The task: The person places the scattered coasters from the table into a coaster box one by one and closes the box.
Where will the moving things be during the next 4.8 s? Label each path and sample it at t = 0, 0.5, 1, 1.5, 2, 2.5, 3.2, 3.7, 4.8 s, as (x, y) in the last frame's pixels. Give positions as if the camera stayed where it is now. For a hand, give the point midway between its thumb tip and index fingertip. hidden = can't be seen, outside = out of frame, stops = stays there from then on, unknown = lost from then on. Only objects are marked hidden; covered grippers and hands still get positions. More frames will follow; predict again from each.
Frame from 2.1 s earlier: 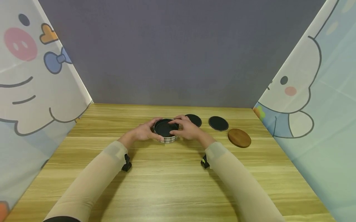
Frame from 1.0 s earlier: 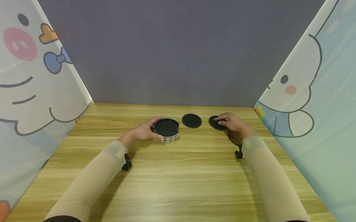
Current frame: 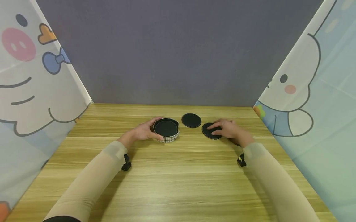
black round coaster: (212, 131) (210, 138) (209, 142) (209, 142) (207, 143) (202, 139) (187, 130) (175, 127) (166, 127)
right hand: (211, 132) (209, 140) (209, 143) (207, 146) (206, 148) (201, 143) (184, 133) (172, 129) (163, 129)

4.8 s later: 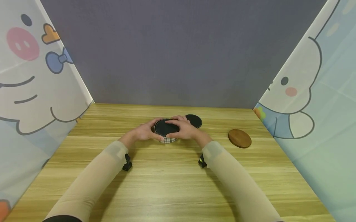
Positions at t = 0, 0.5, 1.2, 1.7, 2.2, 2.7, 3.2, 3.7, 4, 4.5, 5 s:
black round coaster: (193, 121) (193, 121) (193, 121) (192, 121) (192, 121) (194, 125) (200, 134) (200, 138) (199, 141) stops
right hand: (164, 130) (165, 130) (170, 126) (191, 121) (188, 121) (190, 125) (198, 134) (199, 138) (199, 141) (196, 144) (197, 145)

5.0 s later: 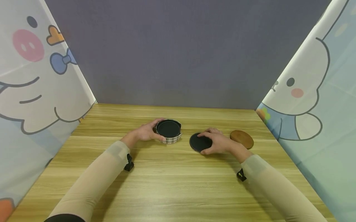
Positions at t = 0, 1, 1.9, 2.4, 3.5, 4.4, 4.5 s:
black round coaster: (201, 142) (192, 131) (173, 128) (168, 128) stops
right hand: (199, 146) (189, 135) (170, 131) (165, 130) (167, 131) (195, 140) (200, 140)

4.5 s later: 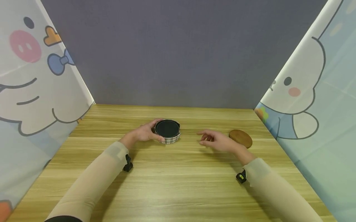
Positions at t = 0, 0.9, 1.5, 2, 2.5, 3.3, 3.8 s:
brown wooden round coaster: (240, 139) (240, 139) (237, 140) (226, 137) (210, 132) (180, 128) (168, 128)
right hand: (199, 140) (238, 138) (236, 141) (226, 138) (209, 133) (177, 130) (165, 129)

